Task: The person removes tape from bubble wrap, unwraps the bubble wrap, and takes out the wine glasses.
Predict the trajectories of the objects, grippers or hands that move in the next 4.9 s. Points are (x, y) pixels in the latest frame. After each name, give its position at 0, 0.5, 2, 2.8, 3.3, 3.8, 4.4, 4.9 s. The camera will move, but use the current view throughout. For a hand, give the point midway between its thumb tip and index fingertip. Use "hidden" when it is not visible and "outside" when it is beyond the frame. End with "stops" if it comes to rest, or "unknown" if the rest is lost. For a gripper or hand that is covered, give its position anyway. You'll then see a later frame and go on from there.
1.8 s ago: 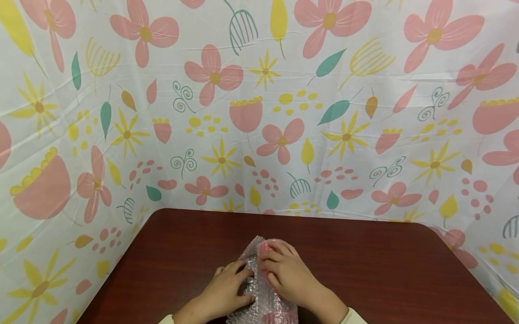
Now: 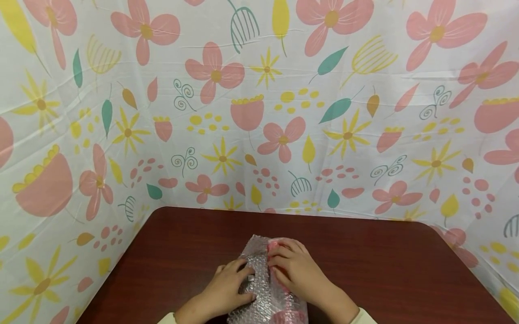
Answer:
red plastic wine glass: (284, 274) (286, 274) (293, 274) (297, 274) (300, 275) (302, 275) stops
right hand: (278, 269) (281, 269) (290, 269) (296, 269) (298, 269) (299, 271) stops

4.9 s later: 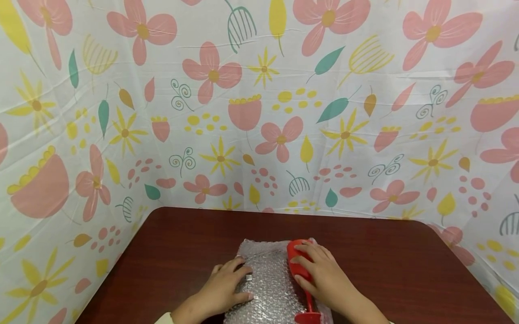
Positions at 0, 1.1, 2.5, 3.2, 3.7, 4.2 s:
clear bubble wrap sheet: (272, 287) (263, 286) (256, 284) (252, 283) stops
left hand: (262, 284) (251, 281) (239, 279) (234, 279) (231, 279) (228, 279)

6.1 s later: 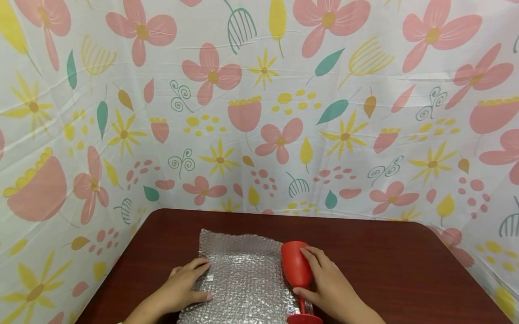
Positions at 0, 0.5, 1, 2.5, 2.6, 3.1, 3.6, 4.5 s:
red plastic wine glass: (298, 274) (302, 275) (298, 275) (303, 267) (304, 265) (309, 258) (324, 246) (336, 237)
right hand: (305, 270) (315, 276) (315, 288) (315, 293) (316, 291) (322, 282) (332, 269) (338, 252)

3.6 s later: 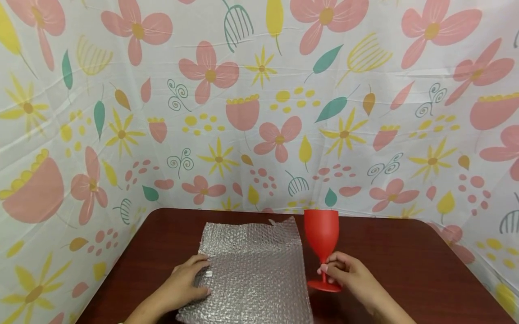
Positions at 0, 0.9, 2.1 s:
red plastic wine glass: (323, 244) (335, 235) (341, 243)
right hand: (331, 267) (337, 250) (341, 254)

